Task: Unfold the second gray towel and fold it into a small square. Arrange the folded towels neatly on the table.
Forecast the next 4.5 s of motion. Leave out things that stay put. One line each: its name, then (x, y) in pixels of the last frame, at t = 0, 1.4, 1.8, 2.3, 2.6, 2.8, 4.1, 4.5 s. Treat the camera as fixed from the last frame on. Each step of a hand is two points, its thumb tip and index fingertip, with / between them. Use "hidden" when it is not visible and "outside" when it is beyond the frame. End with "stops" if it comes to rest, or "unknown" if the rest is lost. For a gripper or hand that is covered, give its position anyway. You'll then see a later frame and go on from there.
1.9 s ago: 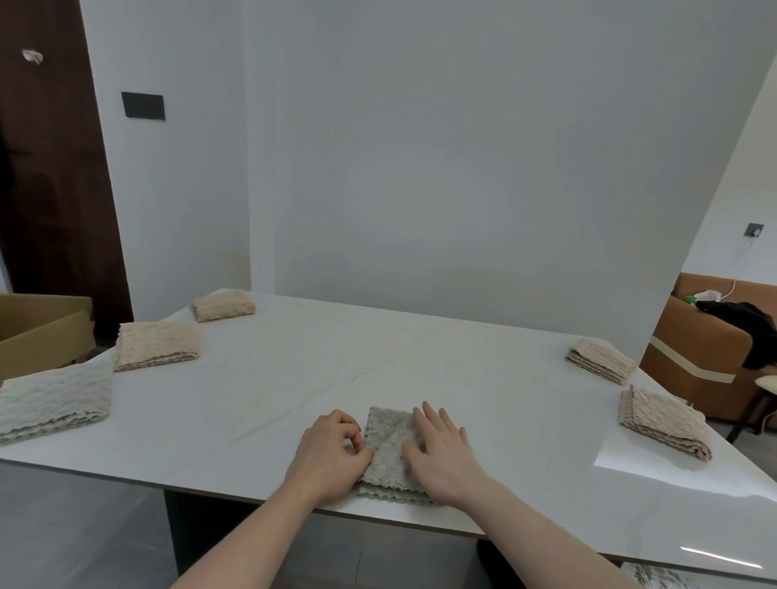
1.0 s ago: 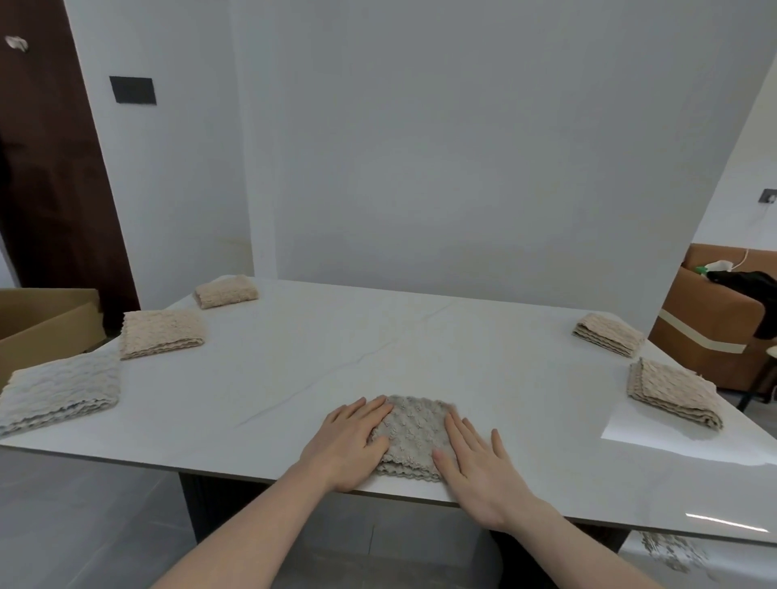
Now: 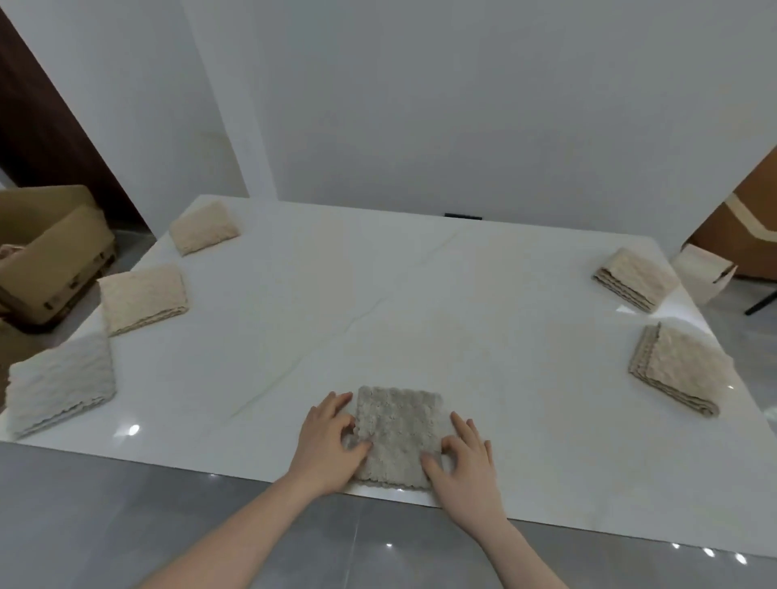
folded gray towel: (397, 436) (689, 470) (735, 480) (735, 491) (756, 480) (756, 480) hidden hidden
folded gray towel: (61, 383) (61, 383) (61, 383) (61, 383) (61, 383) (61, 383) (61, 383) (82, 386)
left hand: (372, 441)/(363, 434) (776, 519)/(714, 473) outside outside/(768, 513) (709, 499)/(684, 469) (596, 476)/(587, 447) (54, 401)/(57, 383) (34, 345)/(50, 334)
right hand: (424, 455)/(431, 462) outside/(759, 464) outside outside (764, 455)/(716, 411) (657, 430)/(620, 392) (195, 324)/(196, 309) (148, 336)/(160, 327)

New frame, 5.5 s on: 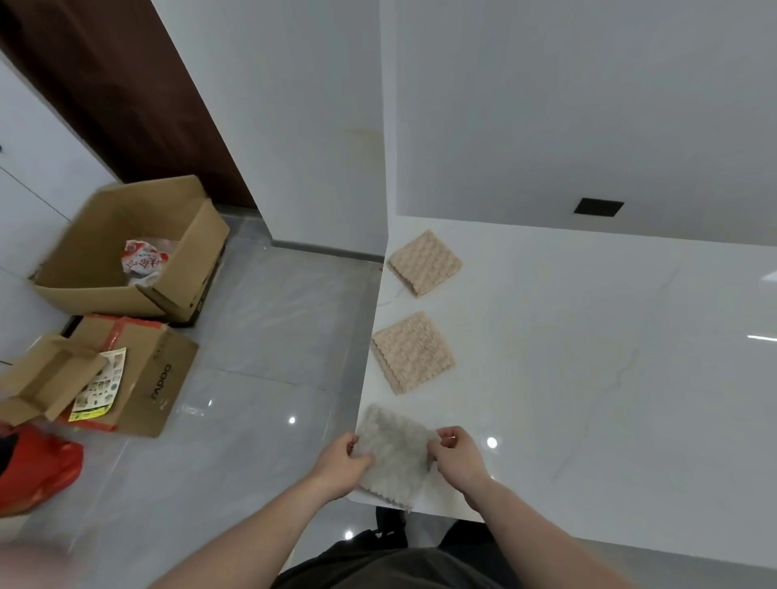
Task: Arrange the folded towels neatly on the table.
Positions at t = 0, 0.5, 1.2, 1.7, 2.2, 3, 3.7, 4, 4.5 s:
left hand: (371, 458)/(366, 447) (362, 468)/(363, 430) (360, 494)/(383, 453) (373, 389)/(381, 373) (382, 351)/(380, 326) (390, 349)/(389, 344) (386, 389)/(389, 358) (386, 390)/(387, 357) (387, 398)/(394, 361)
right hand: (432, 447)/(435, 441) (426, 468)/(440, 443) (425, 499)/(417, 456) (441, 438)/(448, 410) (444, 380)/(464, 367) (451, 341)/(452, 339) (425, 387)/(435, 359) (431, 383)/(440, 352) (433, 404)/(427, 366)

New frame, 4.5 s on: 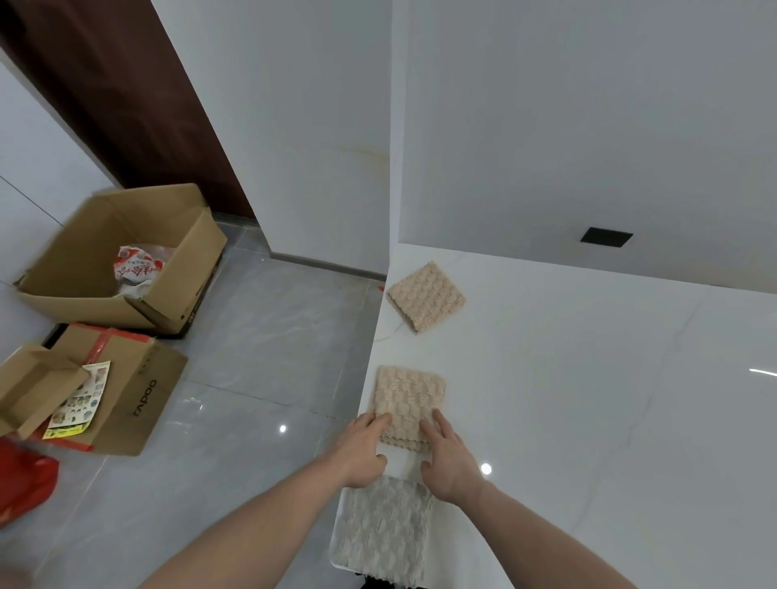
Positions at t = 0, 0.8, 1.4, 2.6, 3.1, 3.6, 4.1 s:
folded beige towel: (426, 296) (426, 296) (426, 296) (428, 294) (414, 296) (415, 307) (416, 309)
left hand: (379, 453)/(389, 409) (371, 453)/(388, 414) (367, 441)/(384, 413) (397, 290)/(399, 276) (399, 307)/(391, 309) (390, 326)/(406, 310) (394, 325)/(411, 299)
right hand: (429, 461)/(425, 415) (427, 465)/(419, 425) (406, 454)/(413, 423) (428, 307)/(441, 316) (438, 301)/(437, 292) (422, 334)/(423, 312) (413, 343)/(425, 317)

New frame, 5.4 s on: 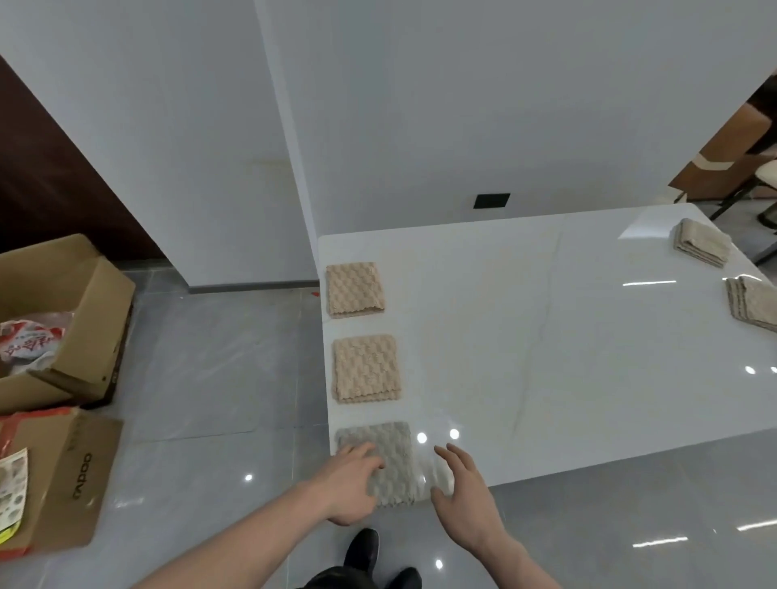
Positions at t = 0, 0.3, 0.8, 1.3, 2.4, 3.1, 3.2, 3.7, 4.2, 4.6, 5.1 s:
left hand: (372, 491)/(383, 456) (437, 457)/(446, 424) (660, 452)/(650, 417) (732, 401)/(714, 377) outside outside outside outside outside outside outside
right hand: (437, 489)/(435, 446) (496, 470)/(493, 431) (732, 464)/(723, 427) outside outside outside outside outside outside outside outside

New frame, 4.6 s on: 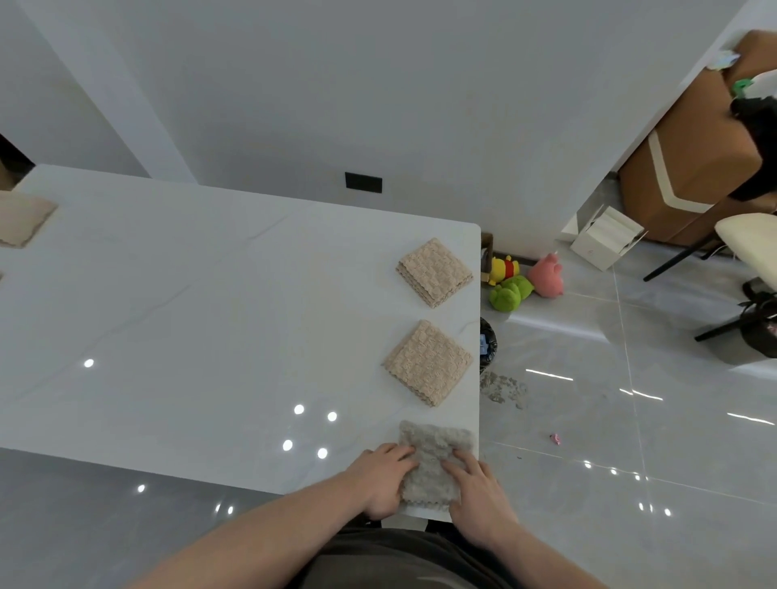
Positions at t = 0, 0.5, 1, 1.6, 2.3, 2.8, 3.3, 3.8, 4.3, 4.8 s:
folded beige towel: (427, 362) (427, 362) (432, 361) (440, 359) (452, 367) (448, 368) stops
folded beige towel: (435, 272) (435, 272) (435, 272) (435, 272) (435, 272) (435, 272) (435, 272) (438, 270) (441, 271) (459, 277)
left hand: (397, 491)/(417, 451) (407, 451)/(423, 436) (401, 369)/(405, 356) (411, 369)/(415, 356) (429, 393)/(439, 362) (419, 400)/(433, 364) (426, 302)/(428, 290) (419, 276)/(419, 265) (425, 281)/(422, 270) (441, 299)/(443, 280)
right hand: (459, 502)/(442, 458) (458, 457)/(448, 445) (464, 385)/(478, 374) (451, 357)/(459, 358) (471, 382)/(470, 345) (461, 390)/(457, 354) (470, 333)/(470, 316) (460, 278)/(481, 275) (463, 269)/(468, 272) (481, 264)/(488, 256)

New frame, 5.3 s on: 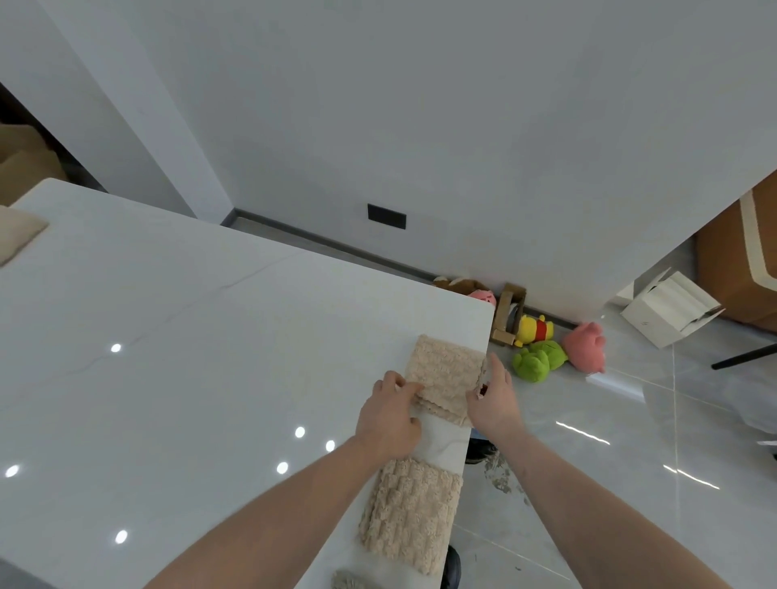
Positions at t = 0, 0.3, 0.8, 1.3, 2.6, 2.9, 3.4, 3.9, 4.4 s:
folded beige towel: (446, 379) (448, 374) (448, 375) (444, 378) (444, 378) (444, 378) (445, 382) (446, 377) (411, 420)
left hand: (408, 418)/(420, 384) (416, 431)/(430, 384) (417, 444)/(426, 387) (369, 471)/(388, 416) (362, 556)/(361, 498) (374, 544)/(383, 488) (410, 425)/(417, 386) (407, 416)/(410, 383) (203, 560)/(229, 489)
right hand: (472, 393)/(486, 354) (457, 413)/(460, 371) (452, 418)/(458, 377) (437, 449)/(442, 403) (421, 573)/(451, 538) (426, 565)/(450, 525) (452, 440)/(476, 402) (453, 429)/(476, 393) (333, 548)/(353, 484)

